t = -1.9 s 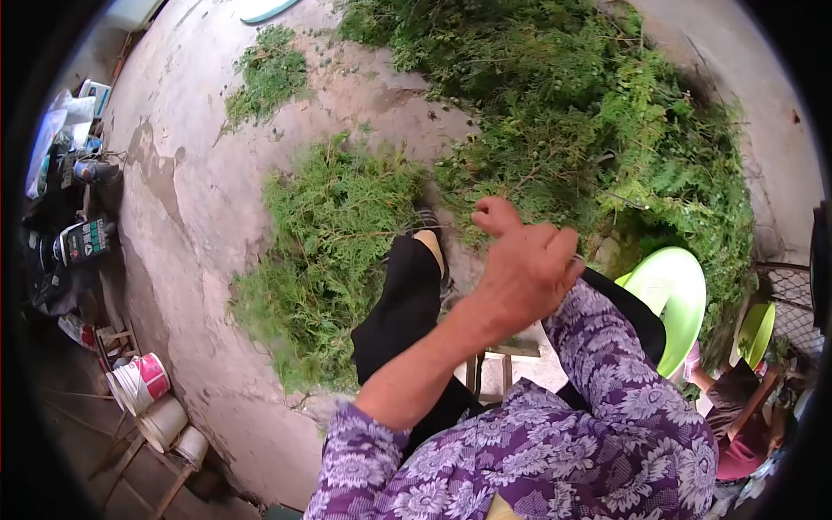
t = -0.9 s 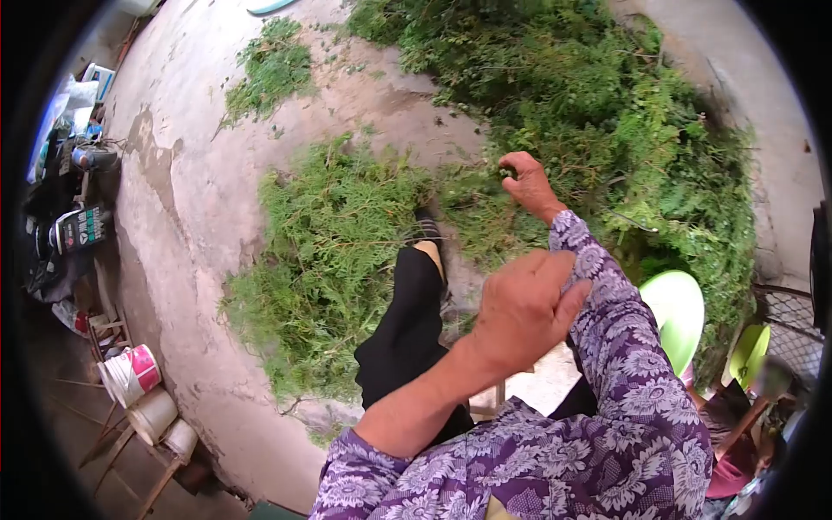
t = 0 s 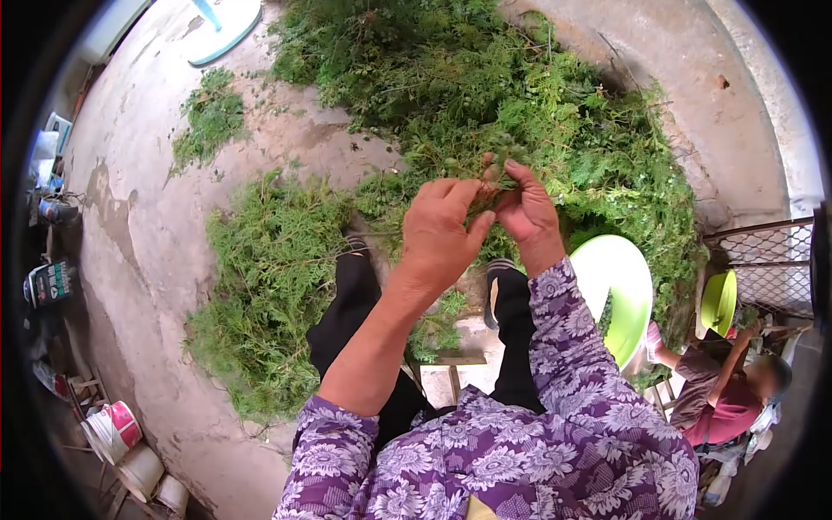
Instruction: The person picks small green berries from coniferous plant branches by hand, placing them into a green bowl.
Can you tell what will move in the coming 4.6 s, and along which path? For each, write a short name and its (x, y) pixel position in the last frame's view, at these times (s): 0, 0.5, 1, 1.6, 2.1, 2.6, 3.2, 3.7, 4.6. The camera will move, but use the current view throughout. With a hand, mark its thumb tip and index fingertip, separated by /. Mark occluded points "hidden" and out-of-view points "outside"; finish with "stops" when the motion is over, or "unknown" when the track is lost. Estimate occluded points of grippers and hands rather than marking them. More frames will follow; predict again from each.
green conifer branch: (484, 192) (501, 201) (512, 217) (506, 222) (499, 231) (498, 233) (497, 231) (491, 232) (485, 234)
left hand: (484, 212)/(474, 182) (510, 202)/(509, 188) (508, 181)/(508, 182) (509, 186)/(510, 191) (497, 181)/(500, 198) (487, 173)/(495, 182) (484, 172)/(490, 177) (475, 170)/(480, 176) (487, 185)/(482, 194)
right hand: (514, 164)/(510, 152) (544, 163)/(539, 150) (565, 161)/(553, 151) (526, 193)/(523, 174) (524, 170)/(522, 166) (556, 154)/(547, 150) (534, 167)/(520, 161) (525, 165)/(517, 161) (528, 158)/(523, 161)

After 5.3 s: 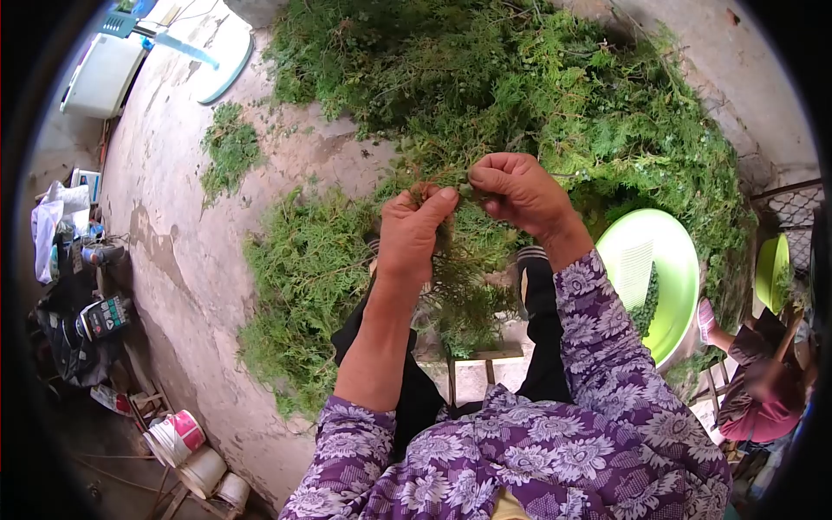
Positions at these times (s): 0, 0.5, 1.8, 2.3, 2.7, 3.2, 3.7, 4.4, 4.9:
green conifer branch: (458, 247) (452, 243) (435, 240) (452, 250) (439, 232) (439, 231) (433, 228) (465, 226) (480, 239)
handful of small green berries: hidden hidden (505, 180) (499, 168) (514, 173) (524, 162) (533, 152) (541, 159) (535, 156)
left hand: (447, 190)/(443, 199) (442, 183)/(441, 195) (386, 178)/(391, 182) (457, 194)/(447, 195) (411, 178)/(390, 179) (396, 174)/(377, 179) (385, 174)/(374, 180) (464, 183)/(469, 192) (486, 198)/(487, 206)
right hand: (478, 168)/(475, 178) (484, 159)/(475, 156) (500, 152)/(480, 153) (473, 164)/(469, 168) (510, 139)/(499, 142) (463, 168)/(452, 170) (535, 119)/(520, 120) (537, 126)/(521, 129) (488, 160)/(482, 155)

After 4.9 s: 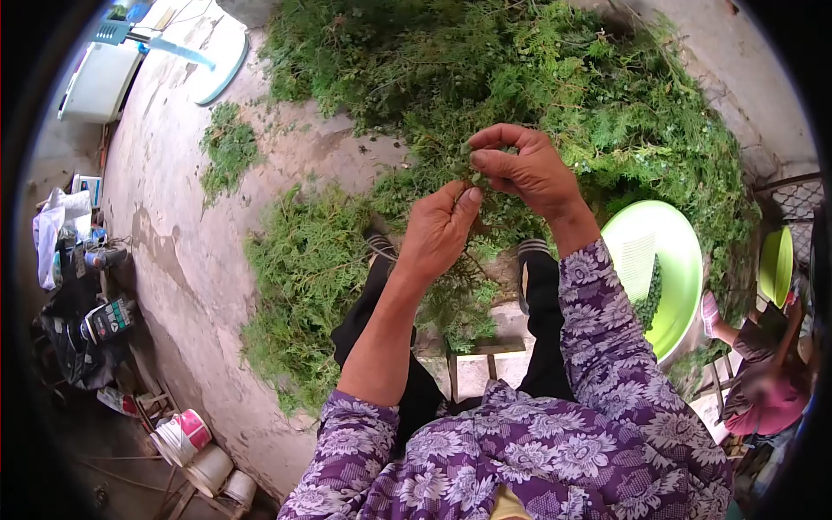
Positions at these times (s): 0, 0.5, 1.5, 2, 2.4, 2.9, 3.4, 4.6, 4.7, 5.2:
green conifer branch: (473, 234) (467, 242) (469, 244) (461, 242) (463, 243) (449, 244) (446, 245) (408, 241) (403, 238) (394, 214)
left hand: (479, 192)/(481, 200) (468, 193)/(477, 206) (470, 194)/(480, 213) (449, 185)/(461, 203) (450, 185)/(462, 202) (442, 188)/(453, 205) (444, 195)/(445, 213) (290, 178)/(303, 169) (285, 180)/(296, 171) (277, 187)/(287, 186)
right hand: (479, 153)/(473, 148) (513, 116)/(506, 132) (464, 157)/(462, 162) (466, 167)/(462, 165) (460, 169)/(459, 166) (460, 168)/(448, 164) (451, 189)/(446, 180) (665, 319)/(668, 310) (670, 317)/(674, 310) (455, 226)/(441, 194)

